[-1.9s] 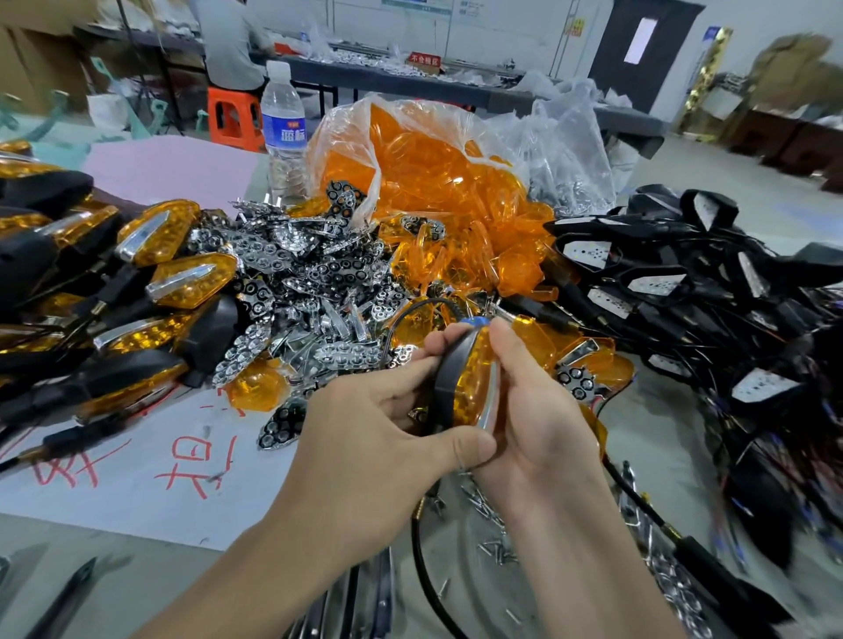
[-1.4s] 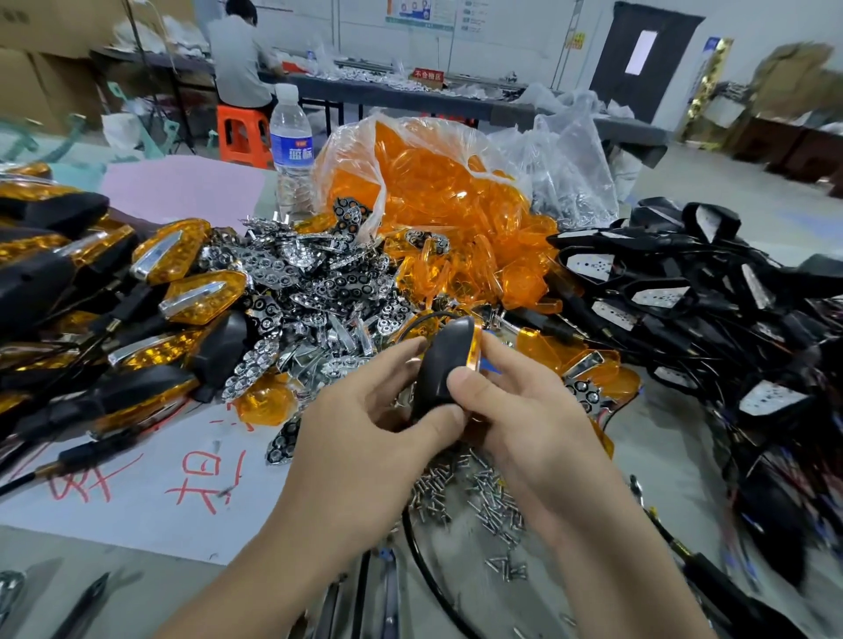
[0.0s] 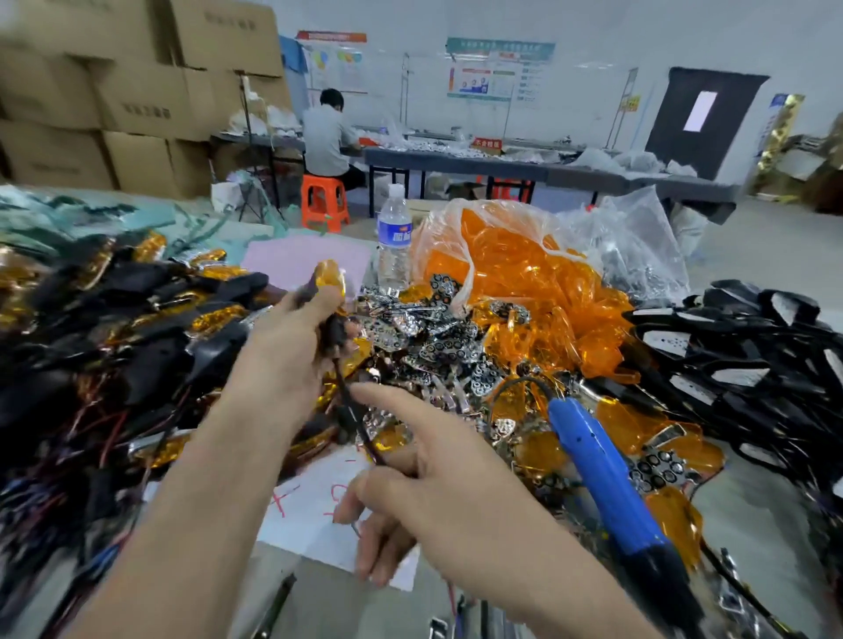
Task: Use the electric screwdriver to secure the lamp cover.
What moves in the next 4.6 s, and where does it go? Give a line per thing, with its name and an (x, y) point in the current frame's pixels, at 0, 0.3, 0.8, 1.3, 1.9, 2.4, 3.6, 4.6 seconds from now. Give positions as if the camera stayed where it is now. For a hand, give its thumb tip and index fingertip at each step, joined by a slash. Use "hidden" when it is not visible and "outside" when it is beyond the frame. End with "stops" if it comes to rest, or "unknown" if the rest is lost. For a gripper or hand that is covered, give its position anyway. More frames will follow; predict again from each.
assembled black and amber turn signal: (327, 296) (309, 318) (319, 330) (322, 337) stops
black lamp base with cable: hidden hidden hidden hidden hidden (620, 377) hidden (434, 428)
orange lamp cover: (540, 452) (540, 452) (540, 452) (540, 452) (540, 452) (540, 452) hidden (521, 424)
left hand: (334, 294)/(339, 294) (284, 332)/(328, 290) (328, 349)/(309, 302) (477, 408)/(474, 354) (506, 424)/(496, 385) (517, 420)/(499, 383) (450, 395)/(446, 349) (530, 426)/(548, 423)
right hand: (365, 487)/(335, 389) (296, 506)/(279, 470) (459, 446)/(447, 405) (484, 454)/(467, 443) (650, 415)/(663, 362) (674, 396)/(653, 384) (538, 494)/(510, 472) (540, 449)/(546, 432)

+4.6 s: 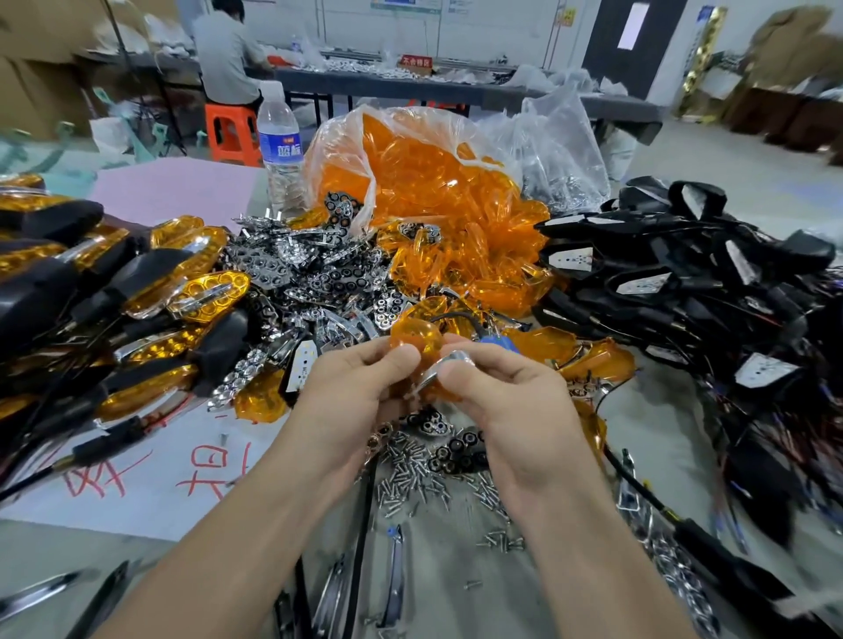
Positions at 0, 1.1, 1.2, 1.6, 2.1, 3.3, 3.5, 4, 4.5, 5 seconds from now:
orange lamp cover: (418, 350) (417, 381) (418, 381) (400, 383) (417, 365) (412, 380) (421, 387) (413, 396) (420, 375) (420, 371)
chrome trim strip: (437, 370) (447, 345) (442, 350) (423, 355) (445, 358) (428, 374) (432, 371) (422, 382) (425, 366) (423, 370)
left hand: (422, 351)/(441, 345) (406, 343)/(436, 331) (409, 344)/(440, 334) (386, 320)/(446, 341) (419, 372)/(416, 333) (419, 398)/(415, 350) (413, 374)/(422, 352) (411, 370)/(421, 361) (403, 351)/(414, 321) (402, 347)/(413, 313)
right hand: (430, 375)/(433, 355) (451, 376)/(458, 340) (446, 376)/(448, 344) (433, 388)/(431, 352) (448, 369)/(446, 343) (442, 386)/(431, 367) (448, 383)/(435, 366) (438, 388)/(424, 370) (449, 368)/(431, 358) (446, 377)/(429, 359)

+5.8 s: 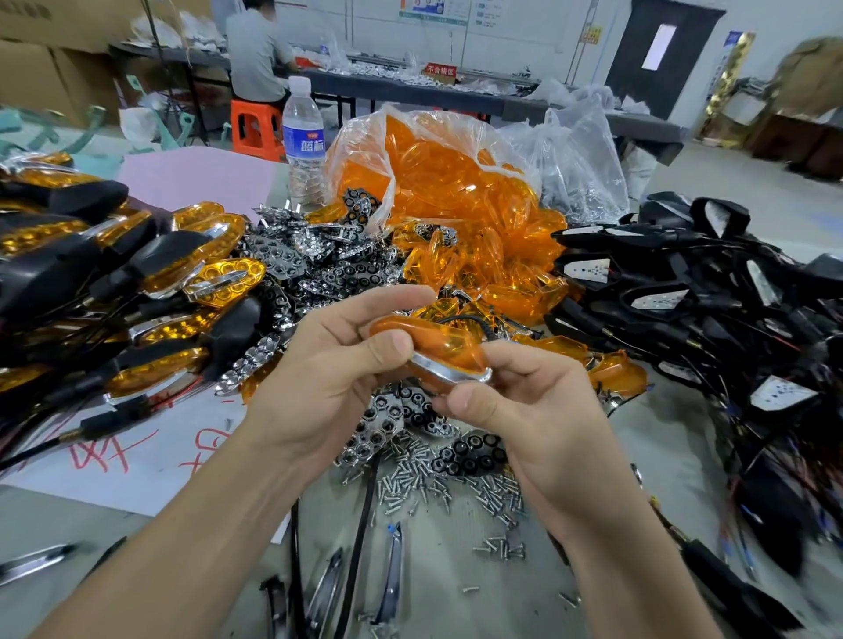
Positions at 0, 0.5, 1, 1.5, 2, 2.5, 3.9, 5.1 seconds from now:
black lamp base with cable: hidden hidden (311, 360) (322, 361) (351, 348) (376, 361) (384, 388) (390, 384)
orange lamp cover: (435, 348) (431, 352) (422, 473) (426, 486) (431, 500) stops
chrome multi-hole reflector: (374, 427) (374, 427) (374, 427) (372, 426) (411, 372) (428, 344) (398, 355) (400, 365)
left hand: (424, 328)/(434, 290) (428, 364)/(437, 310) (287, 301)/(303, 292) (334, 353)/(327, 318) (364, 358)/(375, 328) (378, 370)/(396, 340) (390, 359)/(410, 340) (407, 353)/(430, 334)
right hand: (443, 387)/(441, 358) (440, 410)/(439, 379) (433, 530)/(419, 480) (368, 426)/(382, 380) (435, 385)/(448, 361) (460, 369)/(462, 342) (405, 389)/(405, 396) (400, 396)/(402, 354)

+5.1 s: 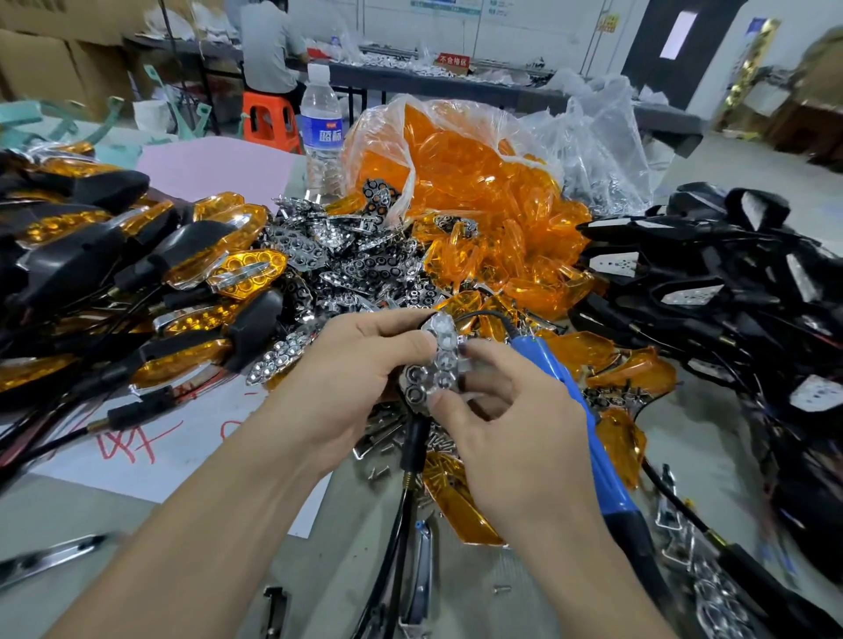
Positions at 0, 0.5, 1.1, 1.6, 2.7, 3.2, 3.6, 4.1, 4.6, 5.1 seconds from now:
black lamp base with cable: (419, 379) (439, 392) (430, 372) (418, 377) (412, 404) (410, 396) (403, 410) (406, 412) (407, 424) (430, 417)
chrome multi-hole reflector: (432, 360) (459, 381) (458, 384) (506, 357) (492, 366) (469, 388) (429, 411) (428, 411) (421, 417) (434, 408)
left hand: (434, 347)/(458, 328) (454, 402)/(478, 336) (442, 368)/(460, 335) (431, 352)/(447, 352) (432, 389)/(445, 385) (424, 374)/(444, 368) (426, 377)/(444, 374) (425, 383)/(448, 378) (438, 390)/(454, 380) (431, 403)/(470, 368)
right hand: (428, 391)/(432, 348) (464, 378)/(482, 353) (470, 390)/(479, 375) (534, 364)/(527, 351) (507, 363)/(513, 355) (495, 382)/(495, 361) (446, 401)/(447, 394) (449, 400)/(451, 388) (430, 389)/(433, 398) (441, 379)/(459, 384)

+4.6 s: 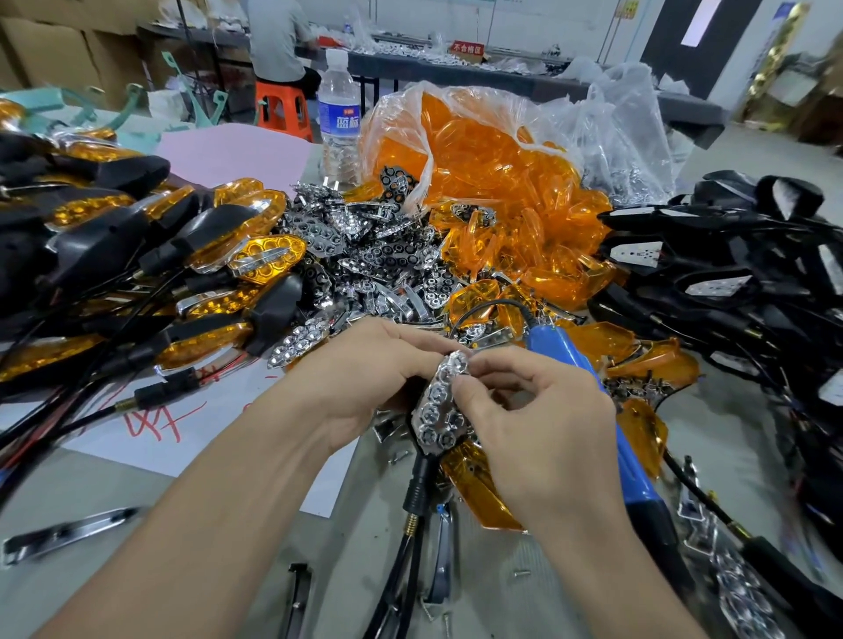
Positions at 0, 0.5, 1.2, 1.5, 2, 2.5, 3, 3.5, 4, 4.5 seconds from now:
black lamp base with cable: (428, 408) (452, 402) (462, 375) (469, 374) (479, 365) (457, 351) (439, 344) (443, 351) (433, 342) (455, 373)
orange lamp cover: (479, 487) (479, 487) (479, 487) (479, 487) (479, 487) (479, 487) (489, 487) (504, 383) (485, 409) (477, 346)
chrome multi-hole reflector: (443, 402) (456, 393) (467, 359) (473, 360) (485, 349) (458, 340) (439, 333) (443, 340) (434, 333) (467, 346)
left hand: (459, 376)/(476, 366) (452, 388)/(492, 354) (458, 365)/(493, 328) (460, 366)/(492, 323) (488, 363)/(518, 316) (454, 353)/(482, 331) (442, 347)/(472, 316) (445, 349)/(439, 313) (435, 341)/(427, 300) (462, 374)/(485, 336)
right hand: (452, 375)/(457, 382) (463, 365)/(482, 369) (478, 377)/(490, 356) (480, 380)/(493, 360) (484, 364)/(498, 342) (533, 358)/(506, 345) (454, 444)/(479, 420) (512, 388)/(494, 373) (479, 451)/(459, 374) (450, 396)/(505, 391)

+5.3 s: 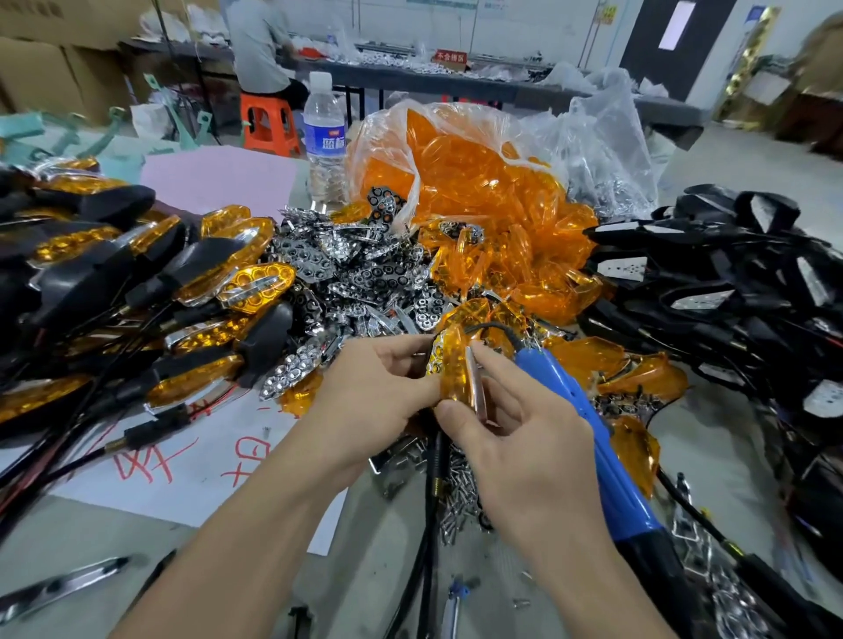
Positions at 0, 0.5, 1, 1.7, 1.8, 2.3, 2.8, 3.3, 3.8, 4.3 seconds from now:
black lamp base with cable: (441, 382) (455, 385) (453, 382) (454, 389) (459, 386) (474, 374) (487, 365) (484, 367) (485, 365) (467, 368)
chrome trim strip: (474, 381) (489, 377) (482, 383) (456, 395) (461, 391) (443, 393) (447, 374) (449, 385) (446, 377) (442, 384)
chrome multi-hole reflector: (444, 365) (462, 369) hidden hidden hidden hidden hidden hidden hidden hidden
left hand: (449, 386)/(462, 351) (448, 388)/(471, 346) (448, 384)/(458, 345) (446, 358)/(461, 341) (452, 354)/(466, 336) (440, 322)/(490, 348) (428, 312)/(475, 329) (451, 335)/(472, 324) (445, 317)/(490, 325) (444, 305)/(509, 328)
right hand: (437, 413)/(462, 342) (452, 415)/(479, 338) (443, 421)/(469, 343) (454, 390)/(455, 356) (461, 390)/(465, 356) (444, 411)/(476, 358) (447, 404)/(481, 345) (456, 400)/(471, 335) (451, 392)/(453, 332) (442, 381)/(424, 357)

